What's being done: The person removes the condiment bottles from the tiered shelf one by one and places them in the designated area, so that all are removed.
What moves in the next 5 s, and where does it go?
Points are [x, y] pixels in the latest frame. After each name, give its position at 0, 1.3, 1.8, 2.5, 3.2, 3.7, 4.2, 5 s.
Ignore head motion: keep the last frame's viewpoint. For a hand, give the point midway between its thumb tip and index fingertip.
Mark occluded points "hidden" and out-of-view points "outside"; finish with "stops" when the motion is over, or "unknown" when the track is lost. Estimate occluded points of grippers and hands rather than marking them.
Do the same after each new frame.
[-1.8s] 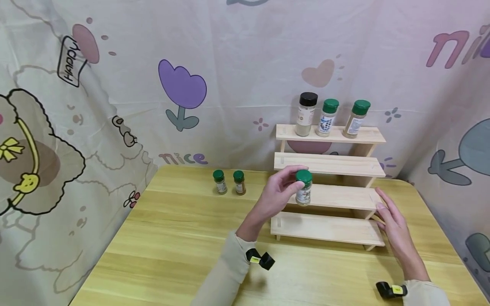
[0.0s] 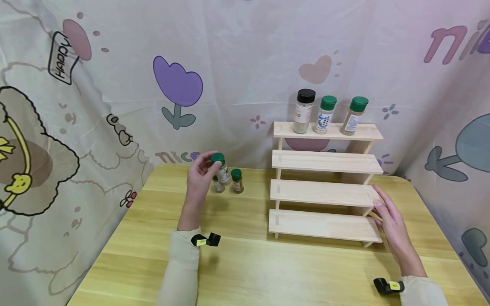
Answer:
green-capped spice bottle with white patterned label: [221, 168] [197, 174] [198, 178] stops
left hand: [212, 159] [187, 166] [188, 170] [190, 171] [187, 168] [187, 163] [203, 162] [237, 153]

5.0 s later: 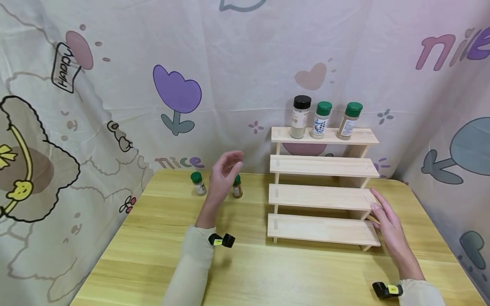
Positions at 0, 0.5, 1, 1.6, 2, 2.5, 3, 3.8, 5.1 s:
black-capped spice bottle: [299, 117] [299, 117] [299, 117] [299, 117] [300, 117] [299, 117] [294, 120] [281, 140] [244, 183]
left hand: [236, 158] [262, 137] [283, 116] [295, 99] [299, 98] [300, 99] [296, 103] [279, 124] [239, 170]

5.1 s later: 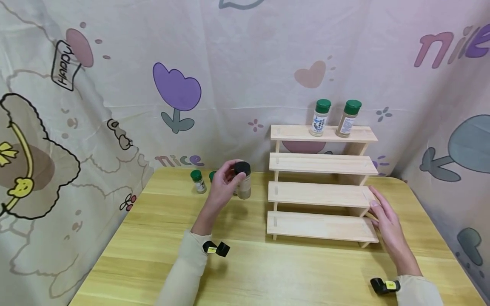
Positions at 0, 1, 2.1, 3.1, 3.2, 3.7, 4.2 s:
black-capped spice bottle: [243, 180] [235, 196] [233, 197] [227, 195] stops
left hand: [238, 168] [229, 187] [226, 190] [236, 176] [238, 175] [251, 165] [267, 152]

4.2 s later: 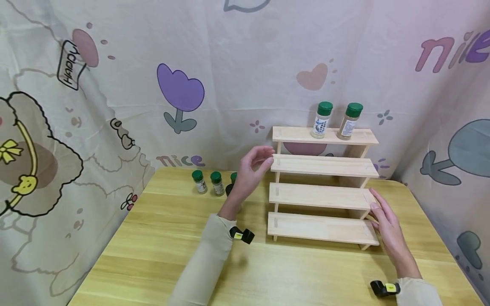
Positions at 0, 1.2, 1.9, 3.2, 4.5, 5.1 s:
green-capped bottle with blue and white label: [322, 120] [322, 120] [322, 120] [322, 119] [279, 149] [257, 172]
left hand: [269, 153] [304, 115] [316, 103] [324, 104] [276, 138] [250, 161]

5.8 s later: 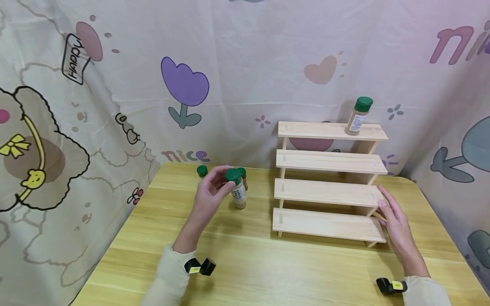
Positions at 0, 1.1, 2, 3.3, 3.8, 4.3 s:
green-capped bottle with blue and white label: [237, 188] [215, 198] stops
left hand: [228, 177] [206, 191] [208, 191] [215, 175] [250, 159] [288, 141]

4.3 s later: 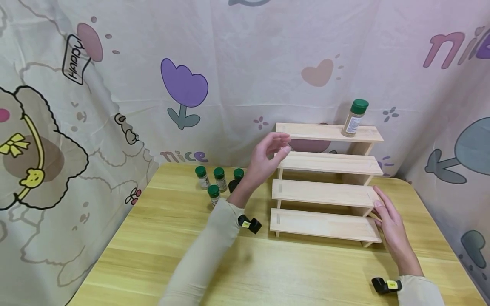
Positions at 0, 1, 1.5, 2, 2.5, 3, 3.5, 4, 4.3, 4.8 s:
green-capped bottle of tan powder: [355, 118] [355, 118] [355, 118] [355, 118] [356, 117] [355, 117] [358, 117] [347, 134] [333, 147] [303, 171]
left hand: [286, 142] [333, 111] [345, 109] [354, 105] [359, 103] [361, 104] [365, 103] [355, 121] [342, 135] [306, 162]

